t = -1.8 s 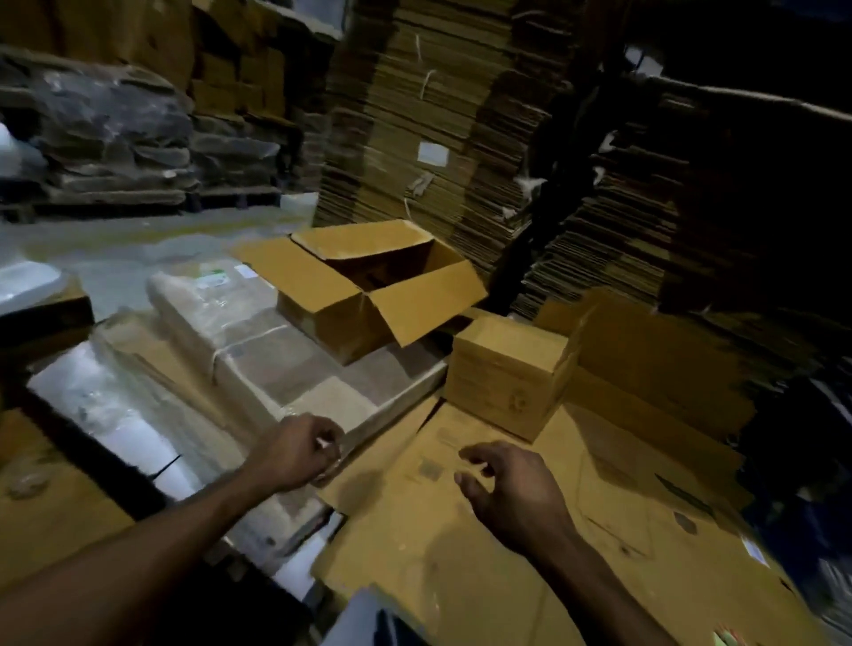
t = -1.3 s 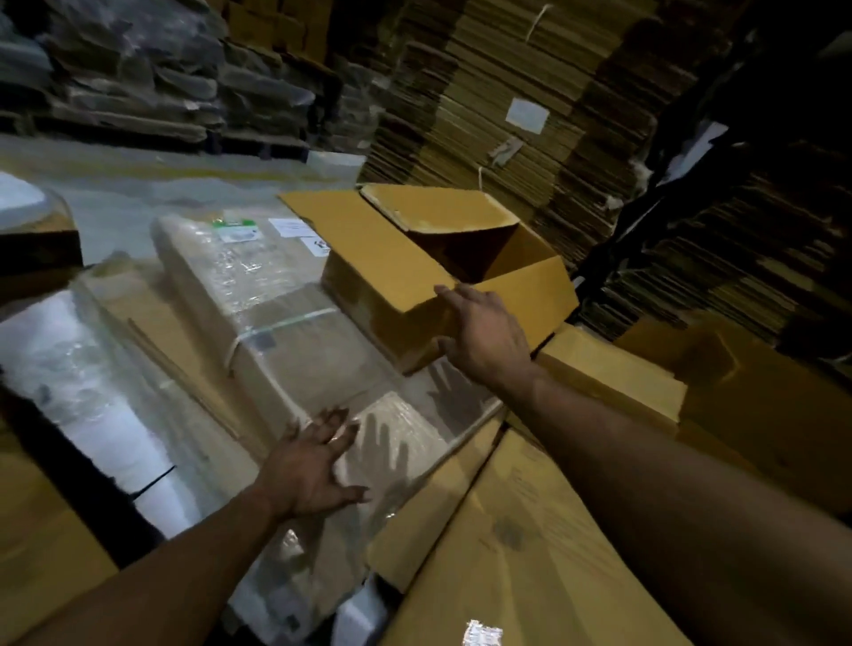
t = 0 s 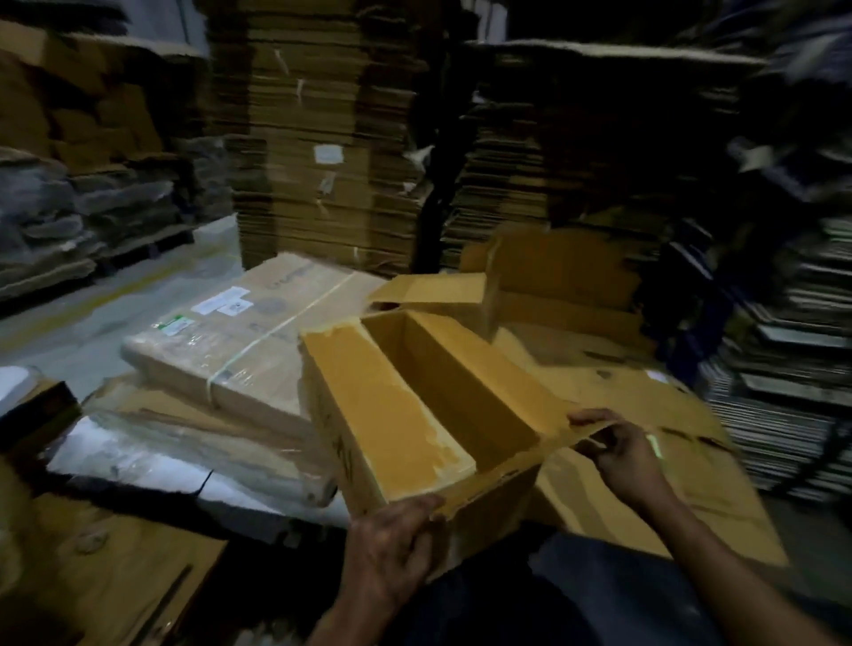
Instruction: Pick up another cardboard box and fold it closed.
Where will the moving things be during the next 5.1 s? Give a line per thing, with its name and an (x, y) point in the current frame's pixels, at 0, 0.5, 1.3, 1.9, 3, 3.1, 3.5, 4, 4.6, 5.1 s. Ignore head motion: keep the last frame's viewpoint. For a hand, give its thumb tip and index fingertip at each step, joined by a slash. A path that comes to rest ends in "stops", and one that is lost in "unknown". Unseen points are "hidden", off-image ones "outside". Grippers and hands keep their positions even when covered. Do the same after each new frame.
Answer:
brown cardboard box with boAt logo: (426, 426) outside outside outside hidden hidden outside hidden hidden outside
left hand: (431, 520)/(448, 490) outside outside outside outside outside/(296, 627) (313, 642)/outside outside outside outside
right hand: (577, 444)/(572, 414) outside outside outside outside outside outside outside outside outside

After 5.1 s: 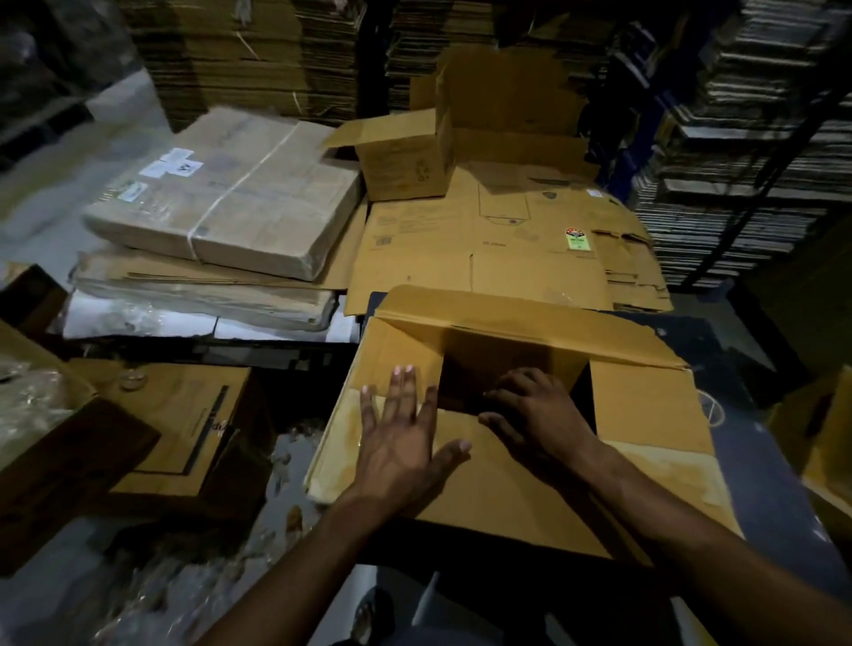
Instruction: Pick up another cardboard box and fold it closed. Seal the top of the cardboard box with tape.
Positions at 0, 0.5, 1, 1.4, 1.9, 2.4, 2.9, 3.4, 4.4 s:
brown cardboard box with boAt logo: (519, 426) (493, 436) (511, 430) (498, 419) (479, 394) (474, 378) (488, 387) (538, 381) (538, 381)
blue tape dispenser with clear tape roll: (710, 410) (710, 410) (710, 410) (710, 410) (710, 410) (690, 413) (727, 350) (708, 297) (476, 329)
left hand: (468, 432)/(432, 372) (526, 413)/(482, 352) (528, 395)/(470, 335) (544, 419)/(514, 351) (534, 386)/(502, 333) (607, 388)/(559, 328) (634, 391)/(578, 333) (585, 270)/(598, 305) (419, 313)/(427, 315)
right hand: (487, 407)/(489, 389) (549, 296)/(544, 292) (588, 298)/(589, 248) (600, 428)/(589, 377) (586, 391)/(587, 353) (684, 400)/(663, 381) (723, 348)/(735, 345) (685, 303)/(692, 239) (479, 357)/(458, 293)

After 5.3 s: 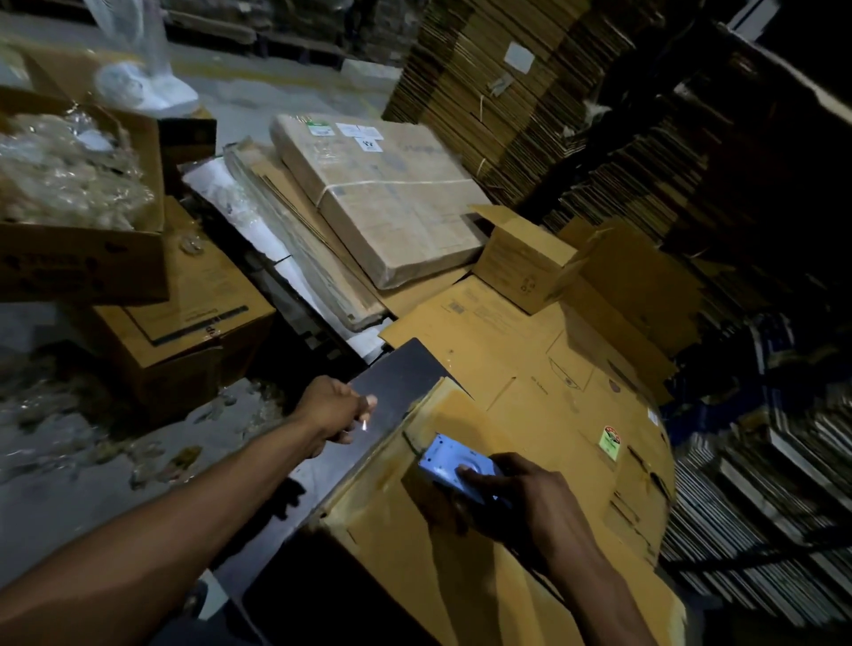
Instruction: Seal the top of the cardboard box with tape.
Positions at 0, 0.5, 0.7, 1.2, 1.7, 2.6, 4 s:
brown cardboard box with boAt logo: (486, 533) (486, 533) (486, 533) (493, 539) (500, 572) (483, 568) (475, 556)
blue tape dispenser with clear tape roll: (469, 480) (454, 482) (443, 478) (443, 474) (500, 529) (493, 525) (568, 611)
left hand: (371, 395)/(361, 412) (382, 421)/(374, 441) (374, 425)/(378, 443) (406, 436)/(399, 401) (397, 526)/(412, 427) (395, 516)/(437, 444) (422, 552)/(457, 480)
right hand: (470, 500)/(460, 454) (455, 496)/(447, 455) (435, 495)/(438, 464) (443, 497)/(435, 466) (492, 510)/(516, 516) (486, 529)/(477, 488) (553, 596)/(568, 595)

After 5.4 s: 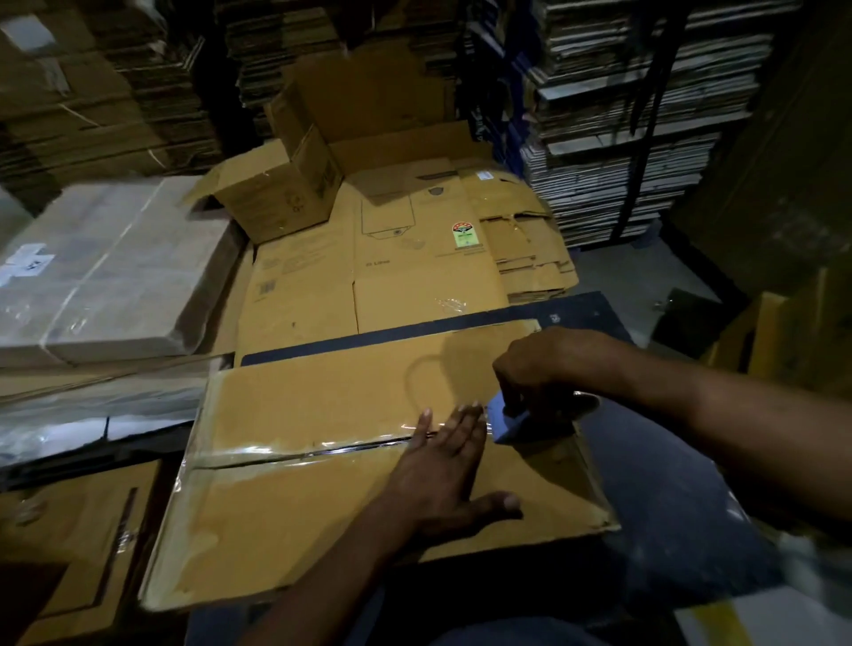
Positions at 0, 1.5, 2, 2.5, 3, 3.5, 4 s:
brown cardboard box with boAt logo: (379, 450) hidden hidden (377, 479) (427, 482) (454, 469) (430, 466)
blue tape dispenser with clear tape roll: (532, 413) hidden hidden (617, 458) (612, 509) (576, 468) (576, 470)

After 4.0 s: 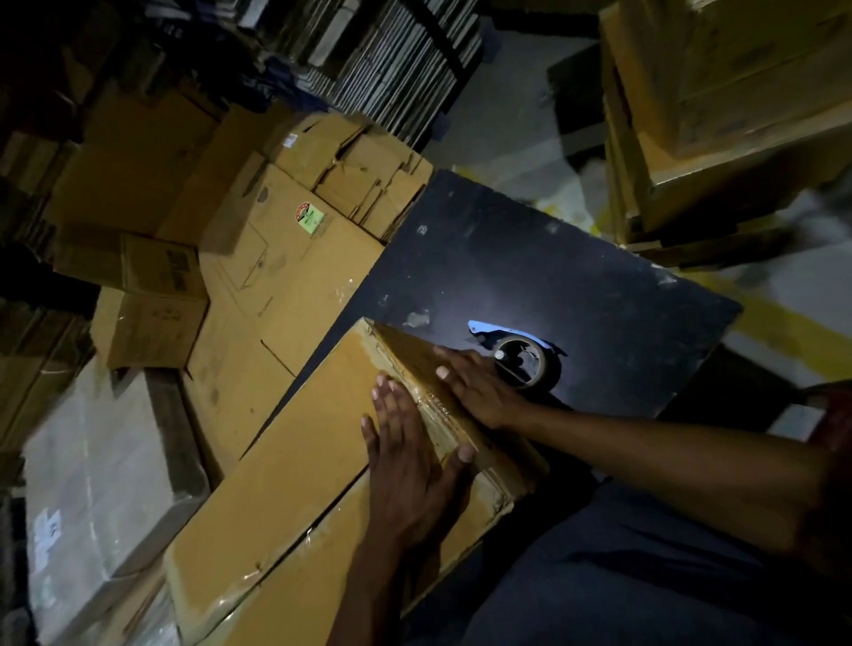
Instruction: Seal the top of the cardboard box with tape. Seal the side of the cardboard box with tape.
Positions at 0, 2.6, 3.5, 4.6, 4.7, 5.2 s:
brown cardboard box with boAt logo: (346, 499) (304, 478) (301, 453) (270, 488) (254, 484) (254, 484)
blue tape dispenser with clear tape roll: (515, 354) (515, 354) (515, 354) (446, 413) (410, 447) (320, 615)
left hand: (467, 437)/(398, 379) (146, 591)/(142, 565) (223, 540)/(207, 536) (340, 511)/(334, 492) (312, 523)/(353, 501) outside/(297, 622)
right hand: (439, 363)/(437, 344) (134, 638)/(129, 573) (338, 408)/(343, 378) (439, 395)/(406, 369) (412, 426)/(356, 408) (354, 574)/(260, 605)

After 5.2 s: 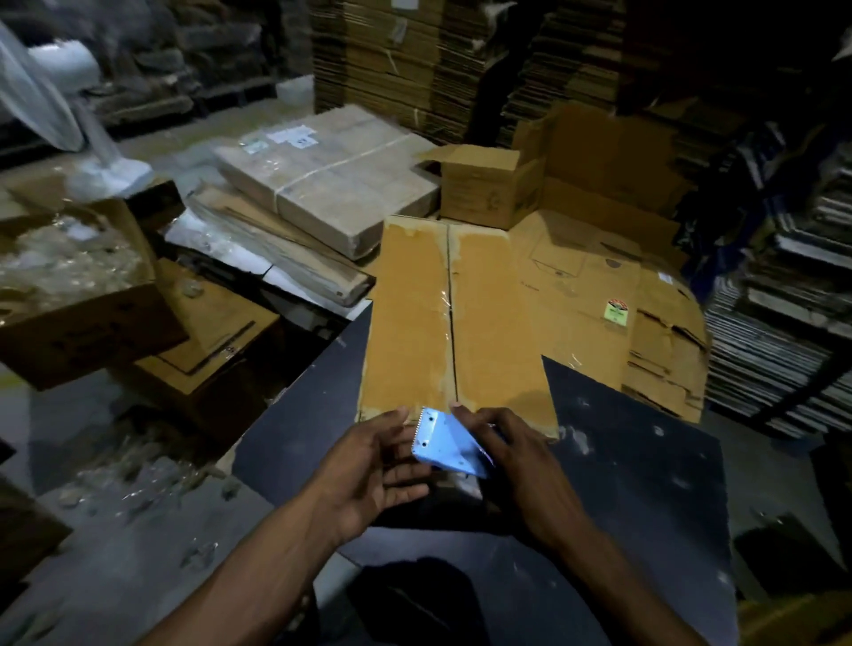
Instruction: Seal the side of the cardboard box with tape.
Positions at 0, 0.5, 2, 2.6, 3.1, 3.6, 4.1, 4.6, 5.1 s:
brown cardboard box with boAt logo: (453, 340) (453, 340) (453, 340) (450, 339) (434, 332) (432, 337) (437, 332) (440, 336) (452, 338)
blue tape dispenser with clear tape roll: (455, 453) (448, 423) (423, 416) (488, 421) (473, 415) (534, 423) (544, 433) (602, 455) (585, 470)
left hand: (412, 408)/(429, 427) (327, 402)/(333, 419) (367, 403)/(354, 380) (373, 429)/(389, 394) (382, 413)/(407, 392) (381, 421)/(404, 392) (476, 459)/(483, 413) (468, 462)/(483, 410) (472, 470)/(489, 414)
right hand: (477, 471)/(455, 401) (454, 427)/(435, 414) (420, 420)/(438, 401) (478, 417)/(495, 404) (476, 422)/(459, 398) (521, 414)/(560, 412) (563, 434)/(534, 413) (640, 470)/(583, 436) (593, 468)/(564, 446)

